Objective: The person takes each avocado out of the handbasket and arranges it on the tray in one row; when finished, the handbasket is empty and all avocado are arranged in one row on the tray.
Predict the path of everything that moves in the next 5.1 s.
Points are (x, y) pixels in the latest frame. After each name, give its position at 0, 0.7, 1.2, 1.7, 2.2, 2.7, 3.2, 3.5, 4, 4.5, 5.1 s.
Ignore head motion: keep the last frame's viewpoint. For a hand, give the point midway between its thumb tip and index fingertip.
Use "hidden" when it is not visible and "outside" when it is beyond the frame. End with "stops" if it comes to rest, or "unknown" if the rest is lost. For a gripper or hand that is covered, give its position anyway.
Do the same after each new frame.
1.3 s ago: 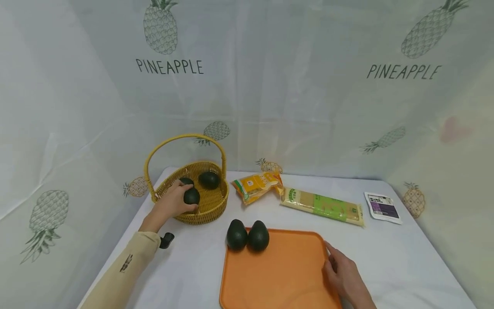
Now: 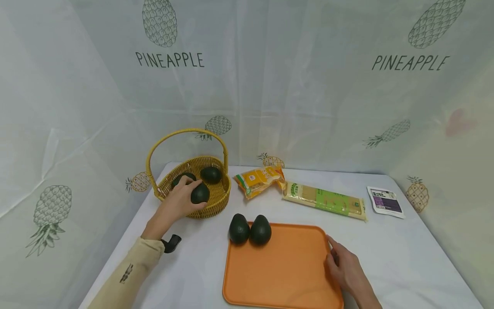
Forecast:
dark green avocado: (200, 195) (211, 199) (219, 203) (227, 206) (243, 213) (249, 216) (259, 218) (260, 217) (269, 220) (277, 224) (288, 226)
left hand: (203, 193) (214, 199) (222, 204) (233, 207) (249, 216) (256, 218) (266, 221) (267, 221) (275, 223) (283, 228) (291, 232)

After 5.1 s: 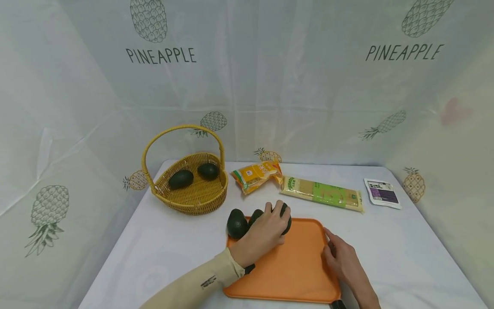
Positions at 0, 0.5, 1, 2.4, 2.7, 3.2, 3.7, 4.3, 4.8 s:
left hand: (287, 225) (293, 224) (293, 228) (294, 231) (296, 235) (265, 206) (203, 175) (187, 170) (184, 172)

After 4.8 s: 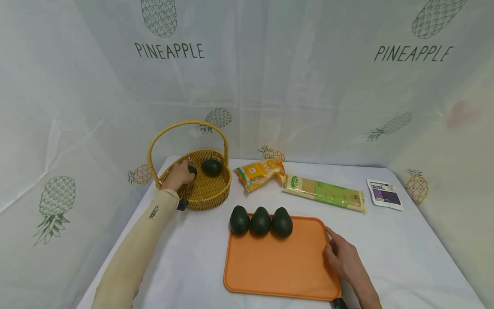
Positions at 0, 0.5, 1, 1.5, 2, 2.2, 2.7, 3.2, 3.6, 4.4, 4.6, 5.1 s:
dark green avocado: (189, 173) (191, 174) (191, 176) (193, 180) (193, 180) (193, 180) (195, 177) (200, 179) (209, 180) (231, 191) (236, 193) (256, 206)
left hand: (189, 167) (188, 168) (194, 179) (195, 181) (195, 183) (196, 182) (198, 178) (204, 180) (213, 182) (236, 195) (241, 198) (262, 211)

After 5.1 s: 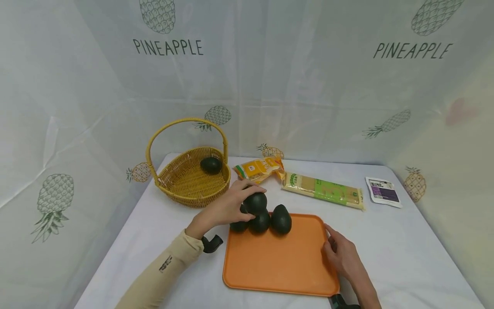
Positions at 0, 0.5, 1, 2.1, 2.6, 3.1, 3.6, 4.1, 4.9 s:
dark green avocado: (255, 203) (269, 213) (272, 213) (297, 222) (303, 225) stops
left hand: (261, 208) (277, 218) (279, 219) (305, 230) (311, 234) (312, 236) (311, 234) (316, 238) (318, 238)

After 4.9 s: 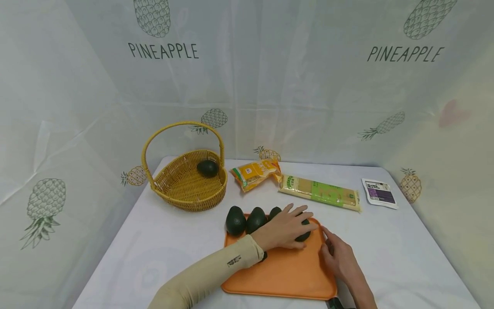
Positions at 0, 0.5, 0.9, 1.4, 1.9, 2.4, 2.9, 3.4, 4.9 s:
left hand: (315, 240) (304, 229) (259, 182) (196, 153) (201, 159) (207, 166) (211, 166) (212, 166) (216, 167)

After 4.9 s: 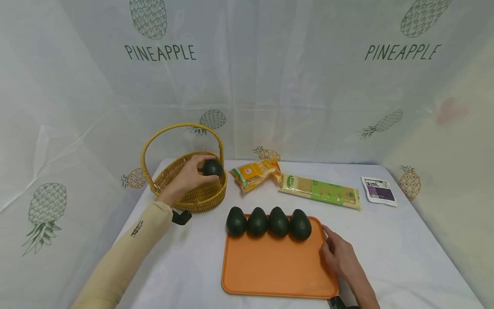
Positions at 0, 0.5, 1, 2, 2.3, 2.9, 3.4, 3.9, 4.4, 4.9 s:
dark green avocado: (212, 169) (218, 175) (229, 180) (250, 196) (258, 198) (279, 205) (296, 212) (310, 214) (319, 219) (325, 225)
left hand: (216, 169) (222, 175) (235, 182) (258, 198) (265, 199) (289, 207) (307, 215) (320, 217) (329, 225) (334, 230)

